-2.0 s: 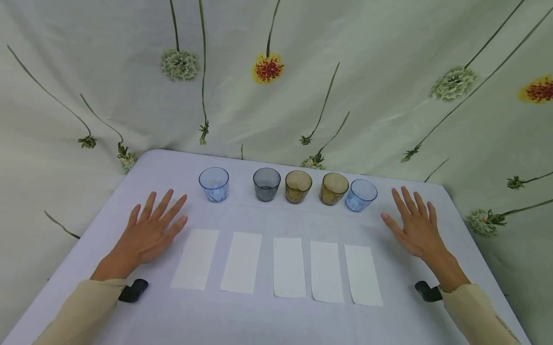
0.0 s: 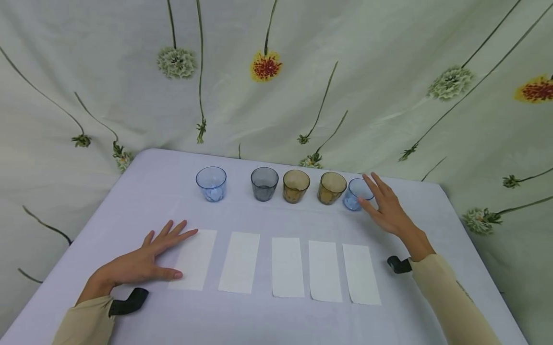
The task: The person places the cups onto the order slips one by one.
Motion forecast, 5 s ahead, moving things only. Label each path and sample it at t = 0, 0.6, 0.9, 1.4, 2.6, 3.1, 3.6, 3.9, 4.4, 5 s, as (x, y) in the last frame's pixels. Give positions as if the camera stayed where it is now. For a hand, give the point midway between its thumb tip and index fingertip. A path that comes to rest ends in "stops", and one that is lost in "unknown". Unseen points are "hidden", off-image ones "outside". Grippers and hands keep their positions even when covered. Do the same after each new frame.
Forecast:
blue glass cup: (358, 195) (358, 195) (358, 195) (359, 194) (368, 208) (372, 221) (373, 231) (372, 238) (372, 249) (372, 258)
right hand: (350, 187) (345, 185) (345, 186) (346, 187) (355, 202) (357, 216) (357, 227) (356, 233) (354, 244) (352, 254)

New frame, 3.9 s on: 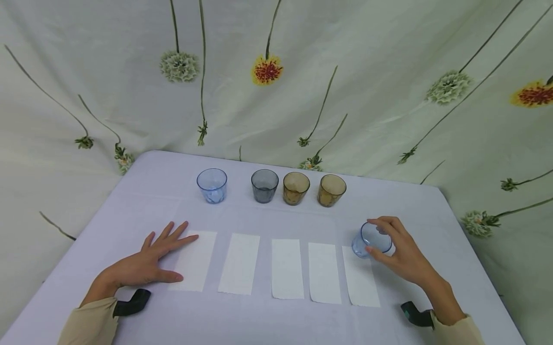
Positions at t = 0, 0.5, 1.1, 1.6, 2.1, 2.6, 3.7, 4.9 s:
blue glass cup: (372, 240) (371, 251) (371, 260) (370, 263) stops
right hand: (356, 235) (354, 246) (351, 256) (351, 260) (352, 262) (352, 264) (353, 264) (362, 235)

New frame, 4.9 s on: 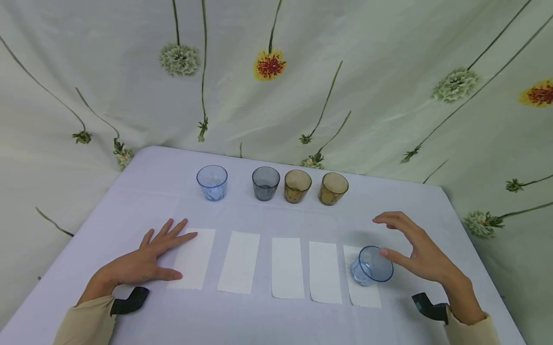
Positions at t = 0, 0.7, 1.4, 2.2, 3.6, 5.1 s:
right hand: (364, 235) (362, 207) (347, 186) (332, 182) (318, 187) (322, 189)

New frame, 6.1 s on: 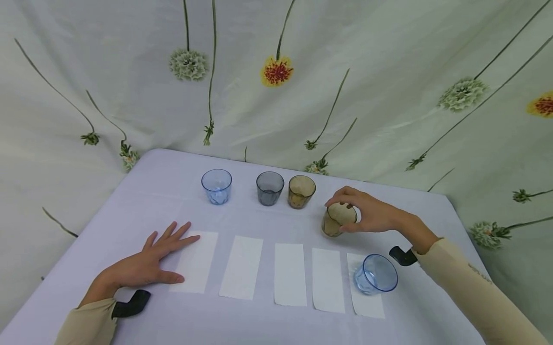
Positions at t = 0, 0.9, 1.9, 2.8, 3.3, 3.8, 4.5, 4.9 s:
amber glass cup: (339, 219) (336, 238) (335, 258) (333, 264) stops
right hand: (321, 218) (318, 239) (317, 260) (315, 267) (314, 270) (314, 270) (346, 244) (377, 247)

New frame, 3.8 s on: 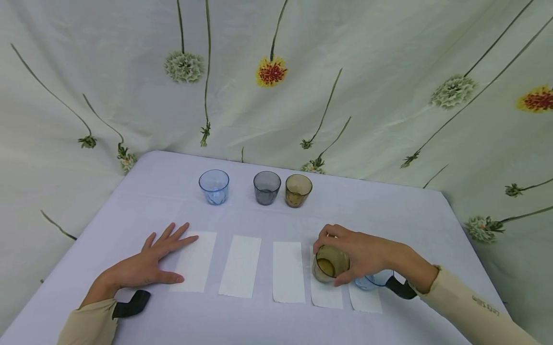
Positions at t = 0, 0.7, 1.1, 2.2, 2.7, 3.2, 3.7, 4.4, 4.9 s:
right hand: (312, 267) (343, 240) (373, 243) (372, 260) stops

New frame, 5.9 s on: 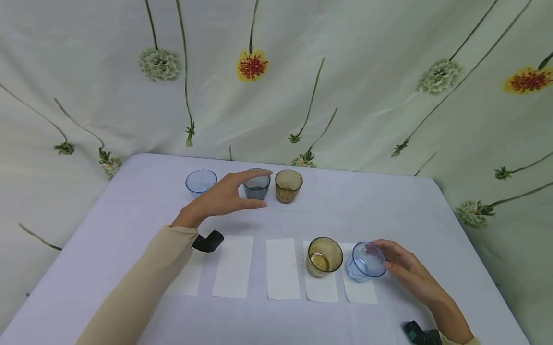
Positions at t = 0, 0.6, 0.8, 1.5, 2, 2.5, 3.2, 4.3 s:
left hand: (258, 190) (276, 177) (280, 176) (282, 181) (283, 181) (282, 181) (280, 177) (280, 182)

